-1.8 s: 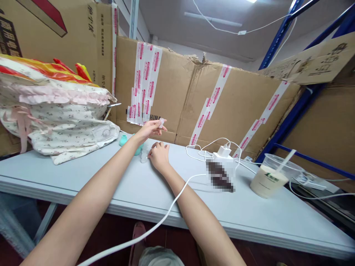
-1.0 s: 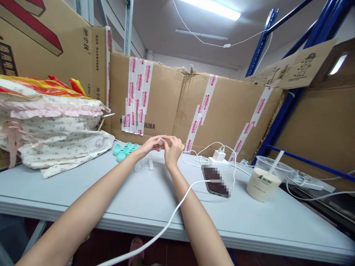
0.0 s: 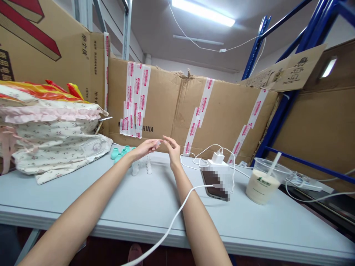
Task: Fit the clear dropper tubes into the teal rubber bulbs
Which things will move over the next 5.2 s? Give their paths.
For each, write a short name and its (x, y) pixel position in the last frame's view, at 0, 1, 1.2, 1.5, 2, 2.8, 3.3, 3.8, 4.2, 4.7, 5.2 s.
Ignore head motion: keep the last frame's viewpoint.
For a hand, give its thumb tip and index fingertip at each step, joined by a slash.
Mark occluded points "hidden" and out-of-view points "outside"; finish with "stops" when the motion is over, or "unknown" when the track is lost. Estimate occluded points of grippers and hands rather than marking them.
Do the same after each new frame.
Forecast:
clear plastic dropper tube: (158, 143) (154, 137) (150, 135) (150, 136) (155, 141) (169, 157) (166, 164) stops
white dropper tip: hidden hidden hidden hidden hidden hidden (149, 171) (150, 168) (157, 140) (145, 132) (146, 132)
left hand: (159, 141)/(163, 143) (156, 137)/(159, 136) (152, 134)/(156, 133) (153, 135)/(156, 134) (156, 139)/(159, 138) (150, 135)/(148, 136) (149, 137)/(150, 140) (150, 139)/(151, 139) (158, 144)/(159, 141) (146, 133)/(144, 132) (146, 134)/(145, 132)
right hand: (165, 141)/(163, 138) (160, 147)/(156, 145) (158, 149)/(153, 148) (156, 150)/(152, 149) (159, 145)/(159, 140) (168, 157)/(169, 156) (166, 160)/(168, 154) (150, 166)/(149, 166) (160, 141)/(160, 140) (143, 160)/(143, 160) (144, 159)/(144, 161)

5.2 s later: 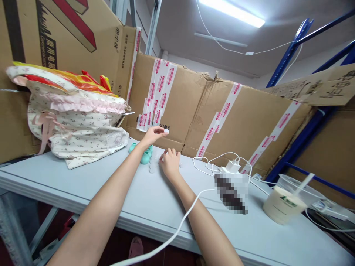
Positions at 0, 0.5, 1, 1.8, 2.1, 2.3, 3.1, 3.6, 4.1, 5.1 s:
clear plastic dropper tube: (184, 166) (184, 166) (184, 166) (184, 166) (184, 166) (184, 166) (185, 167) (185, 168) (194, 161) (197, 163)
white dropper tip: (166, 131) (177, 146) (180, 143) (186, 141) (186, 142) (187, 142) (196, 147) (198, 160) (197, 158) (196, 162)
left hand: (169, 133)/(166, 132) (180, 149)/(178, 145) (183, 145)/(182, 144) (182, 142)/(189, 138) (183, 143)/(192, 139) (184, 144)/(194, 140) (191, 151)/(192, 139) (186, 169)/(184, 166) (195, 163)/(191, 160) (197, 163)/(196, 163)
right hand: (161, 158)/(161, 160) (186, 144)/(184, 144) (187, 143)/(185, 143) (191, 143)/(187, 139) (192, 144)/(187, 141) (191, 143)/(188, 141) (204, 147)/(198, 147) (202, 160)/(201, 158) (202, 158)/(200, 157) (201, 163)/(199, 160)

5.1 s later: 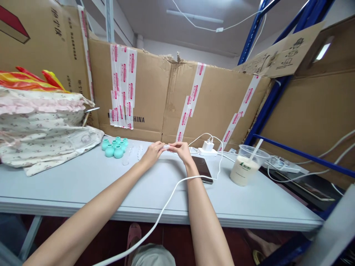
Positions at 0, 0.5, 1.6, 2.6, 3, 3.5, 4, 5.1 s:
clear plastic dropper tube: (165, 147) (167, 151) (173, 142) (175, 141) (169, 147) (167, 152) (167, 155) (158, 144)
white dropper tip: (168, 147) (171, 150) (171, 140) (173, 140) (172, 144) (172, 150) (171, 155) (155, 140)
teal rubber bulb: hidden (105, 143) (105, 143) (163, 137) (162, 148) (162, 149) (162, 154) (163, 149)
left hand: (166, 148)/(167, 148) (167, 152)/(169, 153) (103, 139)/(105, 135) (164, 140)/(166, 136) (165, 149)/(163, 149) (164, 152)/(163, 151) (165, 157)/(163, 155) (157, 136)/(156, 129)
right hand: (168, 147)/(169, 145) (169, 151)/(170, 150) (177, 142)/(177, 137) (177, 140)/(178, 140) (169, 146)/(169, 143) (168, 151)/(166, 150) (165, 155)/(165, 155) (159, 152)/(158, 147)

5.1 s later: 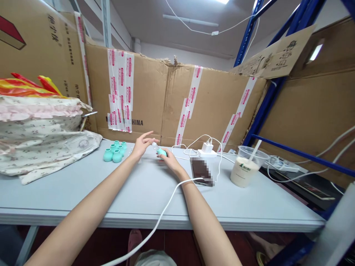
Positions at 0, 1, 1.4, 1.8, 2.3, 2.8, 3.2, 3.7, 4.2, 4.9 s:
clear plastic dropper tube: (156, 148) (164, 146) (165, 143) (168, 148) stops
white dropper tip: (154, 144) (161, 140) (163, 138) (166, 143) (171, 145) stops
teal rubber bulb: (162, 153) (167, 153) (168, 151) (172, 153) (169, 157) stops
clear plastic dropper tube: hidden hidden hidden hidden hidden (118, 166) (120, 164) (135, 136) (119, 131) (135, 133)
left hand: (155, 139)/(154, 133) (142, 131)/(144, 132) (139, 131)/(141, 131) (127, 126)/(132, 128) (118, 132)/(124, 132) (104, 134)/(109, 131) (100, 136)/(106, 133) (140, 136)/(144, 137) (115, 122)/(126, 129) (138, 130)/(143, 133)
right hand: (158, 156)/(157, 151) (163, 150)/(162, 150) (163, 150)/(162, 150) (167, 152)/(169, 150) (165, 158)/(171, 153) (149, 147)/(150, 144) (120, 165)/(119, 163) (140, 131)/(142, 132) (132, 159)/(132, 157) (143, 131)/(143, 132)

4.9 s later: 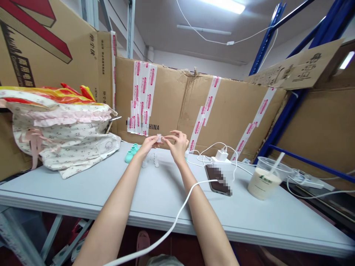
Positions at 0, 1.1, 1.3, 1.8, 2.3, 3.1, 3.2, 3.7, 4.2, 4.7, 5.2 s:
clear plastic dropper tube: (159, 138) (162, 140) (162, 141) (162, 142) (163, 142) (165, 144) (165, 144) (166, 144) (168, 144) (168, 147) (174, 151)
left hand: (161, 136)/(163, 138) (161, 136)/(165, 142) (162, 137)/(165, 143) (164, 140)/(166, 146) (164, 141)/(164, 147) (165, 141)/(165, 147) (166, 143)/(166, 148) (167, 143)/(165, 148) (167, 143)/(167, 147) (169, 145)/(169, 149) (175, 148)/(174, 154)
right hand: (166, 137)/(165, 138) (165, 141)/(165, 138) (165, 140)/(165, 136) (165, 142)/(162, 138) (165, 141)/(163, 140) (166, 143)/(164, 139) (165, 144)/(163, 140) (166, 144)/(164, 140) (167, 143)/(165, 140) (169, 145)/(167, 142) (176, 149)/(175, 146)

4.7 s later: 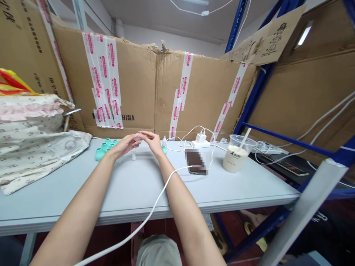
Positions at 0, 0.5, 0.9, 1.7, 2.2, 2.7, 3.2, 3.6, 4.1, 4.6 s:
clear plastic dropper tube: (138, 137) (145, 141) (149, 146) (148, 153) (147, 157) stops
white dropper tip: (134, 157) (134, 157) (134, 157) (134, 157) (134, 157) (134, 157) (134, 157) (138, 146) (150, 137) (152, 138)
left hand: (139, 135)/(140, 140) (146, 138)/(147, 144) (139, 133)/(145, 135) (107, 126)/(116, 127) (105, 126)/(114, 127) (124, 128)/(126, 129) (134, 156)/(138, 151) (142, 147)/(140, 148) (148, 136)/(148, 137) (153, 138)/(152, 137)
right hand: (140, 135)/(139, 132) (149, 139)/(147, 136) (147, 144)/(147, 142) (132, 151)/(131, 150) (126, 148)/(127, 148) (133, 133)/(135, 134) (147, 141)/(147, 141) (149, 141)/(148, 141) (155, 136)/(153, 136) (155, 137)/(155, 138)

